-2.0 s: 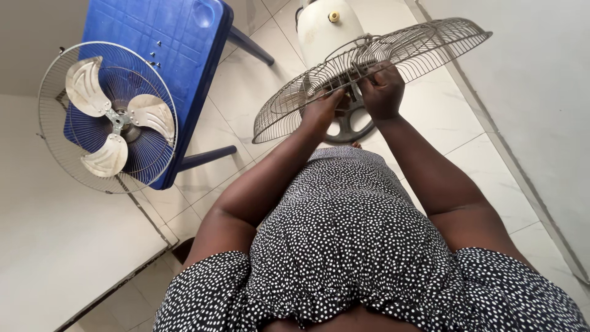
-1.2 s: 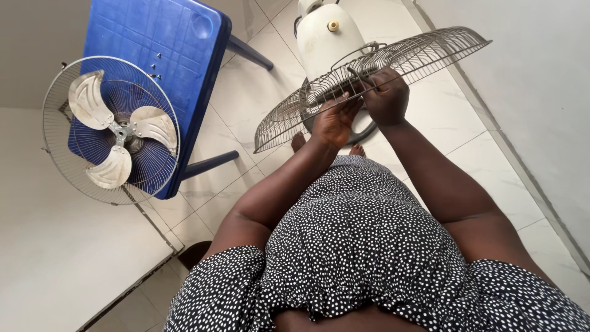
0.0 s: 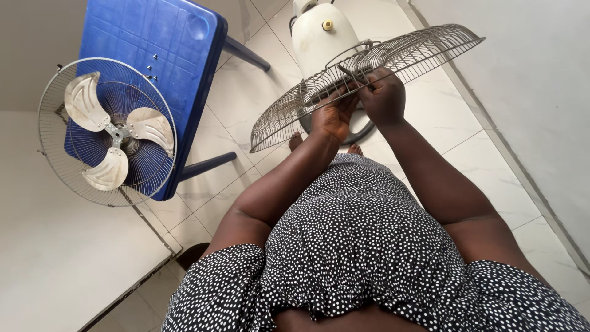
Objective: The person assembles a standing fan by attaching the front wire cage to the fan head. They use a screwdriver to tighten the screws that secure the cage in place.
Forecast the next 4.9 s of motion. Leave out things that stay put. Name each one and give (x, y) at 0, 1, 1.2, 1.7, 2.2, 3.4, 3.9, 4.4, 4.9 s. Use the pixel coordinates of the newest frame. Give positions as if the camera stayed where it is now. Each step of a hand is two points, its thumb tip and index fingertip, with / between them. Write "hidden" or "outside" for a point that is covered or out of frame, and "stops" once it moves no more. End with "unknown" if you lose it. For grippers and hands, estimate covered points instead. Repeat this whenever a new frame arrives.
red, white and black screwdriver: (363, 82) (364, 82) (375, 93) (382, 133) (382, 128) (382, 129) (387, 132) stops
right hand: (358, 83)/(361, 85) (350, 83)/(363, 83) (356, 96)/(372, 93) (383, 145)/(381, 124) (381, 141)/(379, 118) (382, 144)/(381, 121) (387, 147)/(385, 124) (390, 144)/(387, 122) (391, 144)/(388, 121)

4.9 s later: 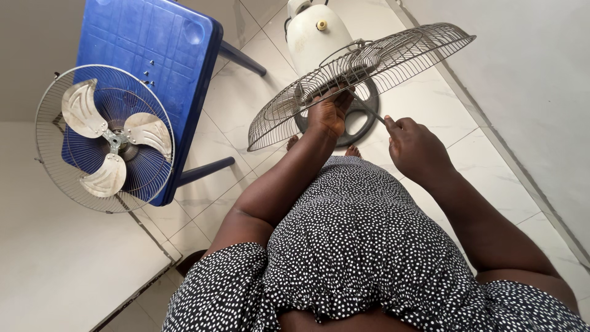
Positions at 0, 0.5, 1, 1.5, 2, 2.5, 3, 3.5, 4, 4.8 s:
red, white and black screwdriver: (387, 126) (383, 133) (379, 135) (379, 130) (377, 128) (377, 129) (376, 126) (372, 130) (370, 129) (377, 128)
left hand: (338, 85)/(340, 86) (338, 87)/(340, 86) (337, 83)/(338, 82) (334, 83)/(338, 82) (337, 88)/(338, 89) (337, 89)/(339, 89) (338, 85)/(339, 83) (344, 80)/(349, 79) stops
right hand: (389, 141)/(385, 119) (383, 139)/(378, 133) (380, 139)/(371, 128) (378, 139)/(374, 121) (375, 137)/(372, 118) (376, 138)/(373, 119) (373, 134)/(373, 118) (378, 127)/(363, 122) (377, 125)/(357, 123) (395, 141)/(375, 146)

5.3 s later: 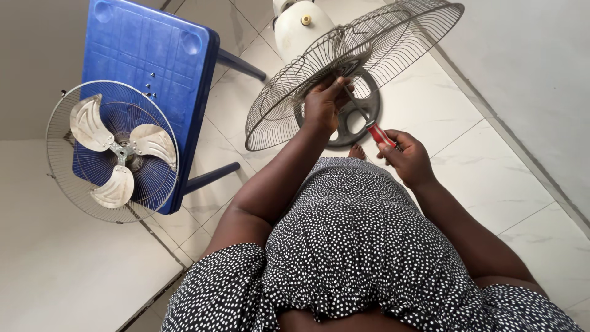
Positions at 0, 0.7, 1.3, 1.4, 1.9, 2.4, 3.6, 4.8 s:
left hand: (340, 80)/(343, 75) (346, 82)/(349, 79) (348, 86)/(351, 83) (349, 85)/(351, 81) (349, 86)/(351, 83) (345, 84)/(350, 78) (346, 82)/(345, 82) (272, 92)/(282, 65)
right hand: (381, 146)/(380, 136) (375, 147)/(383, 133) (373, 145)/(376, 131) (374, 143)/(376, 131) (370, 148)/(380, 128) (382, 135)/(367, 134) (382, 135)/(373, 127) (362, 149)/(363, 134)

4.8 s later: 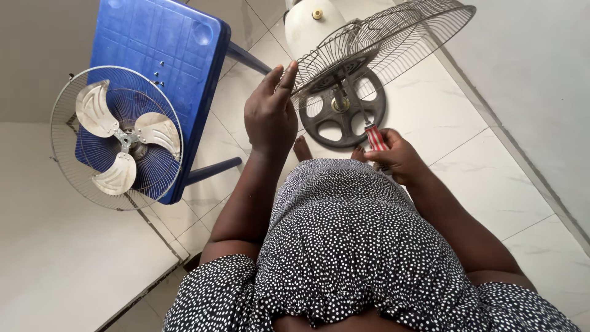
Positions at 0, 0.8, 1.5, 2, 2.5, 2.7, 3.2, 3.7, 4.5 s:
left hand: (284, 88)/(296, 61) (295, 90)/(308, 62) (300, 91)/(315, 64) (304, 90)/(319, 64) (305, 90)/(319, 63) (301, 90)/(316, 63) (298, 91)/(315, 62) (299, 90)/(315, 61) (299, 81)/(313, 55)
right hand: (369, 151)/(371, 137) (373, 146)/(383, 136) (375, 143)/(382, 133) (371, 149)/(375, 138) (374, 139)/(370, 136) (373, 143)/(372, 137) (385, 130)/(372, 130) (379, 140)/(378, 135) (380, 131)/(369, 133)

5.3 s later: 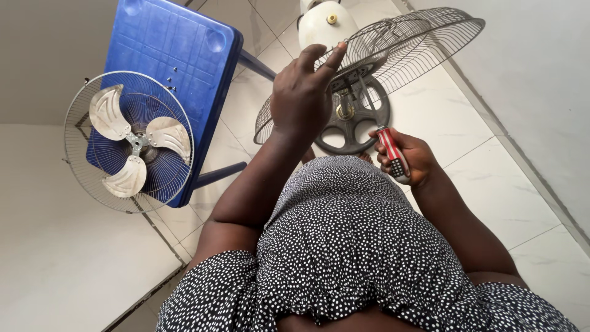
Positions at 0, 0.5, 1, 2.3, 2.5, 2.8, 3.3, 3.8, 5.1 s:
red, white and black screwdriver: (382, 128) (382, 128) (382, 128) (378, 124) (376, 127) (378, 128) (379, 136) (392, 133) (397, 126)
dark wire fan cage: (362, 63) (361, 67) (363, 61) (366, 58) (363, 60) (362, 64) (366, 71) (370, 73) (377, 61)
left hand: (325, 72)/(344, 46) (323, 75)/(345, 48) (327, 66)/(349, 39) (327, 64)/(344, 41) (325, 66)/(342, 44) (326, 68)/(343, 46) (332, 77)/(347, 54) (339, 89)/(350, 69) (340, 95)/(337, 86)
right hand: (393, 131)/(375, 136) (385, 136)/(380, 133) (385, 135)/(379, 136) (383, 119)/(376, 122) (382, 119)/(371, 125) (386, 119)/(370, 124) (391, 131)/(382, 137) (390, 150)/(396, 126) (406, 135)/(395, 132)

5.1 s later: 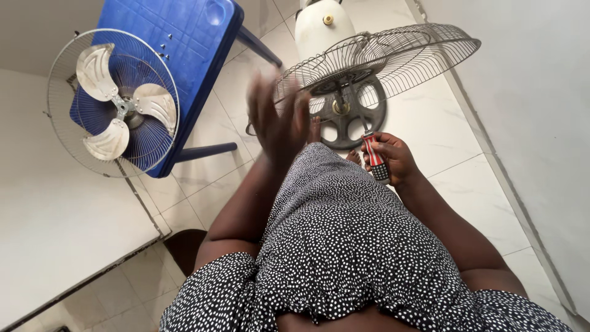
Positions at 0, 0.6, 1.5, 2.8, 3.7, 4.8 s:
left hand: (306, 99)/(301, 90) (353, 92)/(363, 89) (350, 88)/(356, 88) (344, 90)/(352, 85) (348, 89)/(354, 86) (349, 92)/(350, 93)

